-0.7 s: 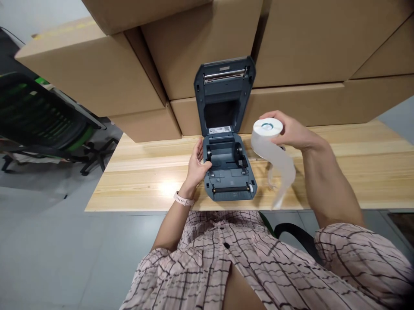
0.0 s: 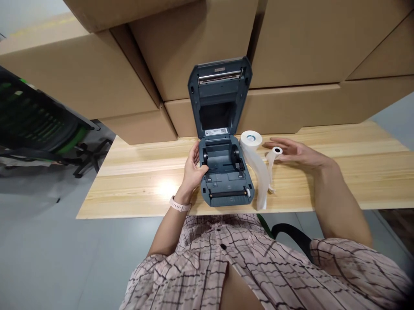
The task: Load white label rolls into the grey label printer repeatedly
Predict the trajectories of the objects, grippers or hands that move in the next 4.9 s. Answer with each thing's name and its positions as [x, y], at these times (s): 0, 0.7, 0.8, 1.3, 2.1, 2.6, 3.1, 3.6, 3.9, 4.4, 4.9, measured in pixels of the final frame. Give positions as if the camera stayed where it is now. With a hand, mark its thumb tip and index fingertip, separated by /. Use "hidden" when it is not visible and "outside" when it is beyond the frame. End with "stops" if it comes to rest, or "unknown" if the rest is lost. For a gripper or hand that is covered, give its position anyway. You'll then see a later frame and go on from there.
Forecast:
grey label printer: [219, 138] [219, 137] [219, 137] [219, 137] [219, 136] [219, 135] [219, 135] [219, 136] [219, 135] [225, 148] [225, 166]
small white label roll: [275, 154] [225, 169] [223, 169] [220, 170] [221, 168] stops
left hand: [212, 164]/[200, 141] [211, 166]/[205, 142] [210, 167]/[205, 142] [211, 166]/[206, 143] [214, 166]/[207, 143] [215, 165]/[207, 143] [215, 165]/[207, 144] [213, 162]/[206, 144] [213, 167]/[204, 146] [193, 198]/[200, 189] [216, 183]/[200, 157]
right hand: [276, 157]/[268, 139] [220, 173]/[208, 167] [215, 172]/[203, 162] [215, 177]/[204, 165] [228, 194]/[214, 190] [230, 196]/[218, 193] [229, 196]/[219, 193] [229, 197]/[219, 194] [253, 158]/[246, 144] [281, 85]/[234, 89] [233, 182]/[236, 150]

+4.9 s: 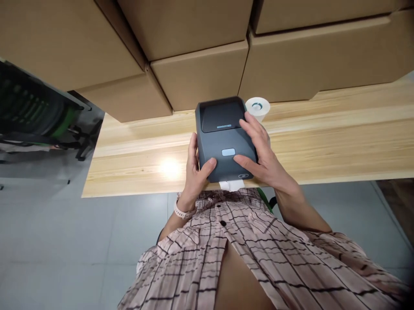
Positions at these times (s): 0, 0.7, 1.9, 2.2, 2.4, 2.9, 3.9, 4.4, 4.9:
grey label printer: [225, 139] [227, 142] [226, 121] [220, 106] [219, 106] [218, 105] stops
large white label roll: [257, 110] [257, 110] [257, 110] [257, 110] [257, 110] [257, 110] [257, 110] [256, 114] [240, 120]
small white label roll: [232, 185] [232, 185] [232, 185] [232, 185] [232, 185] [221, 143] [291, 133] [289, 136] [289, 136]
left hand: [215, 159]/[197, 132] [227, 187]/[230, 184] [194, 126]/[185, 105] [213, 137]/[196, 108] [215, 140]/[196, 109] [215, 140]/[197, 111] [211, 142]/[194, 109] stops
right hand: [234, 157]/[238, 119] [241, 152]/[237, 129] [265, 111]/[261, 64] [254, 41]/[246, 7] [238, 29]/outside [221, 135]/[220, 142] [285, 139]/[275, 124] [257, 125]/[245, 108] [249, 139]/[233, 122]

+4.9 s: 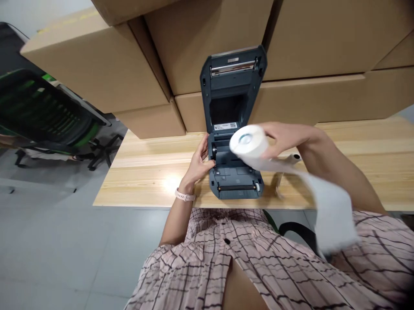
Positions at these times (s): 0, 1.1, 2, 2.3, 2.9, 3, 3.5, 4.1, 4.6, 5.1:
grey label printer: [227, 130] [229, 130] [229, 131] [228, 130] [236, 149] [237, 152] [235, 162] stops
large white label roll: [249, 145] [228, 155] [231, 154] [241, 212] stops
left hand: [220, 161]/[209, 132] [219, 161]/[209, 133] [219, 160]/[211, 134] [233, 187]/[241, 170] [225, 214]/[237, 210] [212, 205]/[224, 202] [220, 177]/[206, 154] [217, 181]/[209, 161] [244, 212]/[239, 224] [199, 185]/[206, 191]
right hand: [257, 161]/[241, 145] [227, 165]/[219, 149] [231, 193]/[222, 182] [245, 202]/[232, 198] unknown

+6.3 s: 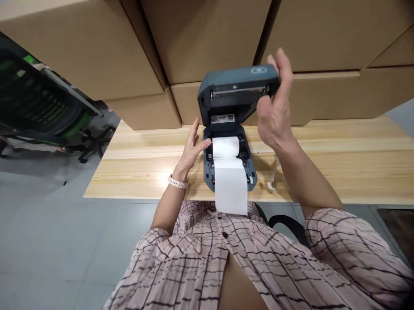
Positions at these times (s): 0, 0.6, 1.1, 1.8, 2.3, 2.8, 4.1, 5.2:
large white label roll: [226, 147] [226, 147] [225, 148] [260, 131] stops
small white label roll: [273, 179] [273, 179] [273, 179] [273, 179] [287, 148] hidden [224, 155] [227, 156]
left hand: [210, 140]/[199, 115] [214, 155]/[204, 125] [213, 155]/[202, 124] [213, 155]/[202, 125] [216, 155]/[206, 125] [215, 155]/[208, 127] stops
right hand: [257, 95]/[274, 48] [230, 110]/[234, 86] [221, 158]/[206, 128] [256, 137]/[255, 109] [279, 157]/[275, 152] unknown

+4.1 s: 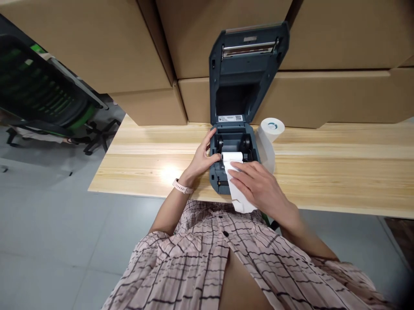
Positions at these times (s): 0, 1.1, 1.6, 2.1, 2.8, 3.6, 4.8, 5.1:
grey label printer: [234, 123] [234, 122] [234, 122] [235, 122] [239, 156] [237, 157] [234, 123] [233, 123]
small white label roll: [232, 158] [234, 157] [235, 157] [241, 203] [241, 203] [241, 203] [241, 203] [235, 158]
left hand: [223, 156]/[218, 128] [224, 154]/[217, 127] [225, 154]/[218, 127] [205, 137]/[206, 124] [227, 187]/[238, 173] [198, 169]/[202, 160] [224, 150]/[213, 125] [223, 151]/[213, 125]
right hand: [233, 178]/[226, 173] [219, 190]/[216, 180] [217, 196]/[212, 189] [337, 3]/[253, 66] [252, 169]/[261, 136] [244, 174]/[234, 167] [260, 87]/[280, 39] [228, 152]/[221, 153]

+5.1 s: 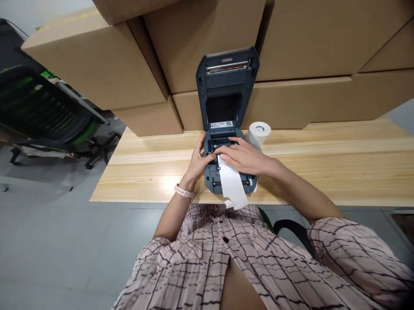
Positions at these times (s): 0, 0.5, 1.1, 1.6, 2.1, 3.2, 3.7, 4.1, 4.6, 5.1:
large white label roll: [259, 134] [259, 134] [259, 134] [259, 134] [274, 121] [225, 151] stops
small white label roll: [226, 159] [291, 142] [281, 144] [275, 149] stops
left hand: [217, 155]/[207, 132] [213, 156]/[201, 130] [215, 155]/[203, 130] [214, 155]/[201, 130] [214, 156]/[202, 130] [214, 156]/[204, 130] [214, 154]/[204, 130] [213, 155]/[204, 131] [213, 152]/[205, 130] [195, 147]/[193, 133]
right hand: [220, 154]/[215, 156] [289, 149]/[279, 131] [279, 151]/[282, 137] [267, 144]/[265, 120] [260, 122]/[247, 115] [224, 167]/[213, 155] [231, 186]/[219, 180] [228, 192]/[216, 180] [246, 171]/[235, 158] unknown

